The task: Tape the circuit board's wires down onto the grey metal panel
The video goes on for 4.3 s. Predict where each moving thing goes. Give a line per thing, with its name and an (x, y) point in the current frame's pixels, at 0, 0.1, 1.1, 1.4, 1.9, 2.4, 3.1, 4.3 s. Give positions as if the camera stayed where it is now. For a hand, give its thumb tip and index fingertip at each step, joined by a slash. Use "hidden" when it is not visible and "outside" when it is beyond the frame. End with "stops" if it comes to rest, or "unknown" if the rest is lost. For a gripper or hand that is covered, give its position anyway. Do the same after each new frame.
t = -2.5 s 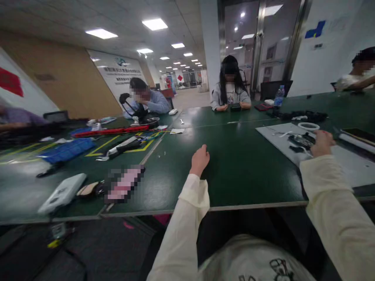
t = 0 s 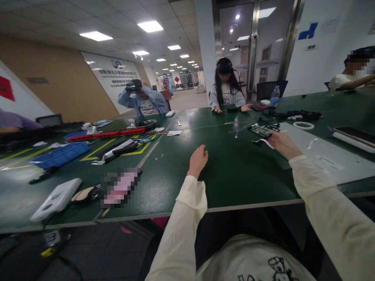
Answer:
circuit board in black frame with wires: (262, 130) (253, 135) (221, 153) (221, 153) (223, 156) (223, 158) (230, 157) (230, 157)
white tape strip: (264, 141) (256, 146) (237, 162) (235, 161) (231, 154) (231, 150) (228, 153) (219, 143)
left hand: (206, 152)/(206, 147) (206, 150)/(205, 146) (213, 147)/(209, 143) (213, 148)/(210, 144) (215, 151)/(210, 150) (215, 148)/(215, 146) (225, 153)/(223, 158) (225, 144)/(226, 143)
right hand: (270, 132)/(271, 132) (261, 135)/(261, 135) (237, 158)/(239, 163) (238, 160)/(238, 162) (240, 152)/(240, 154) (240, 151)/(239, 151) (236, 154)/(237, 156) (226, 146)/(224, 148)

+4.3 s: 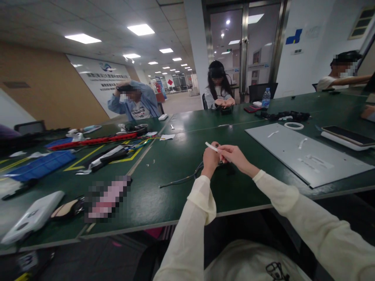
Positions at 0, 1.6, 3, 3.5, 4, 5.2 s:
white tape strip: (212, 148) (214, 159) hidden (211, 161) stops
white tape strip: (302, 144) hidden (208, 157) (212, 158) stops
left hand: (219, 149)/(220, 147) (223, 153)/(225, 155) unknown

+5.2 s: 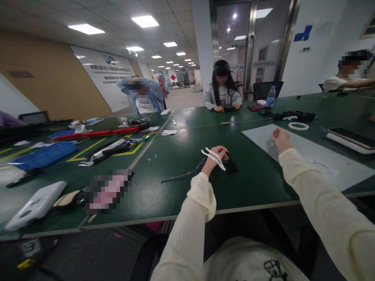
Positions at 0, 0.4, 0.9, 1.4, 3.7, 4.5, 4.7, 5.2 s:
white tape strip: (213, 158) (212, 158) (213, 160) (205, 157) (200, 154) stops
white tape strip: (214, 155) (214, 154) (216, 156) (207, 152) (199, 151) stops
white tape strip: (274, 134) (250, 121) (212, 143) (203, 143) (196, 146) stops
left hand: (224, 151)/(228, 152) (225, 149)/(227, 150) (222, 140)/(228, 142) (207, 136)/(212, 135) (209, 150)/(197, 140) unknown
right hand: (276, 126)/(279, 128) (252, 122)/(253, 121) (221, 150)/(216, 140) (233, 139)/(230, 130) (253, 142)/(255, 139) (253, 142)/(256, 139) (253, 142)/(256, 139) (252, 143)/(251, 139)

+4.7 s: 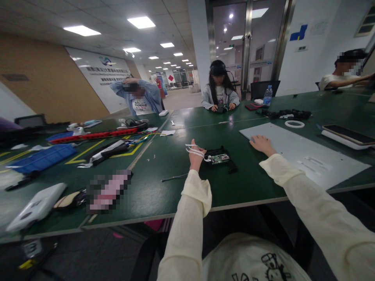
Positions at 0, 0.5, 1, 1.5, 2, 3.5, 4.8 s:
circuit board in black frame with wires: (219, 158) (219, 154) (217, 149) (215, 144) (216, 147) (221, 154) (228, 154)
grey metal panel: (299, 152) (299, 152) (281, 153) (250, 157) (237, 160) (234, 165) (234, 165)
white tape strip: (197, 153) (197, 154) (192, 151) (185, 147) (189, 150) hidden (199, 157)
white tape strip: (196, 150) (196, 150) (190, 146) (184, 141) (189, 146) hidden (200, 153)
white tape strip: (193, 145) (193, 144) (187, 139) (181, 134) (185, 138) hidden (200, 148)
right hand: (250, 141)/(253, 138) (250, 142)/(248, 137) (237, 148)/(235, 142) (220, 168)/(212, 161) (216, 193)/(202, 186) (228, 153)/(230, 144) (233, 162)/(229, 143)

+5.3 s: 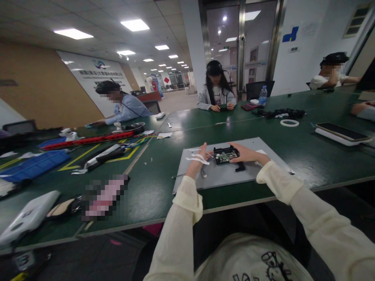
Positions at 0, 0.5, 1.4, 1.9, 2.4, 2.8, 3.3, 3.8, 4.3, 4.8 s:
white tape strip: (197, 160) (198, 161) (200, 165) (201, 165) (200, 161) (194, 159) (190, 159) (192, 159) stops
white tape strip: (197, 150) (196, 147) (203, 147) (208, 149) (210, 148) (215, 147) (214, 147) (213, 145) (214, 146) (217, 148)
left hand: (206, 143)/(207, 145) (206, 142)/(205, 139) (213, 144)/(208, 131) (213, 144)/(216, 134) (204, 139)/(204, 133) (207, 142)/(203, 137) (200, 140)/(199, 138) (199, 138)/(207, 142) (205, 141)/(206, 141) (208, 141)/(207, 142)
right hand: (232, 162)/(227, 143) (229, 155)/(226, 139) (223, 150)/(219, 149) (221, 155)/(222, 158) (222, 154)/(225, 156) (226, 152)/(227, 155) (226, 152)/(228, 155) (226, 151)/(227, 153) (227, 149)/(225, 153) (232, 141)/(228, 141)

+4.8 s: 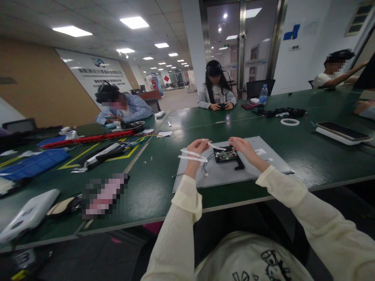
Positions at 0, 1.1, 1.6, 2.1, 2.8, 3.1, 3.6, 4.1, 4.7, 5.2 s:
white tape strip: (193, 158) (200, 160) (201, 160) (197, 159) (198, 159) (199, 160) (191, 158) (203, 155) (214, 154) (214, 154)
white tape strip: (193, 153) (200, 155) (202, 156) (199, 154) (199, 154) (200, 154) (192, 153) (203, 150) (215, 149) (213, 149)
white tape strip: (217, 147) (227, 139) (224, 145) (216, 143) (218, 147) (218, 147) (218, 144) (224, 143) hidden hidden
left hand: (208, 140)/(207, 141) (213, 144)/(208, 134) (213, 144)/(212, 137) (207, 139)/(210, 136) (214, 142)/(218, 142) (215, 142)/(218, 142) (197, 137)/(199, 133) (211, 136)/(214, 135) (223, 139)/(225, 139) (220, 139)/(221, 136)
right hand: (233, 140)/(229, 140) (234, 142)/(233, 144) (234, 146)/(235, 149) (226, 148)/(225, 149) (224, 149)/(221, 144) (223, 149)/(219, 153) (225, 147)/(222, 156) (232, 141)/(231, 145) (231, 143)/(231, 148) (232, 145)/(231, 149)

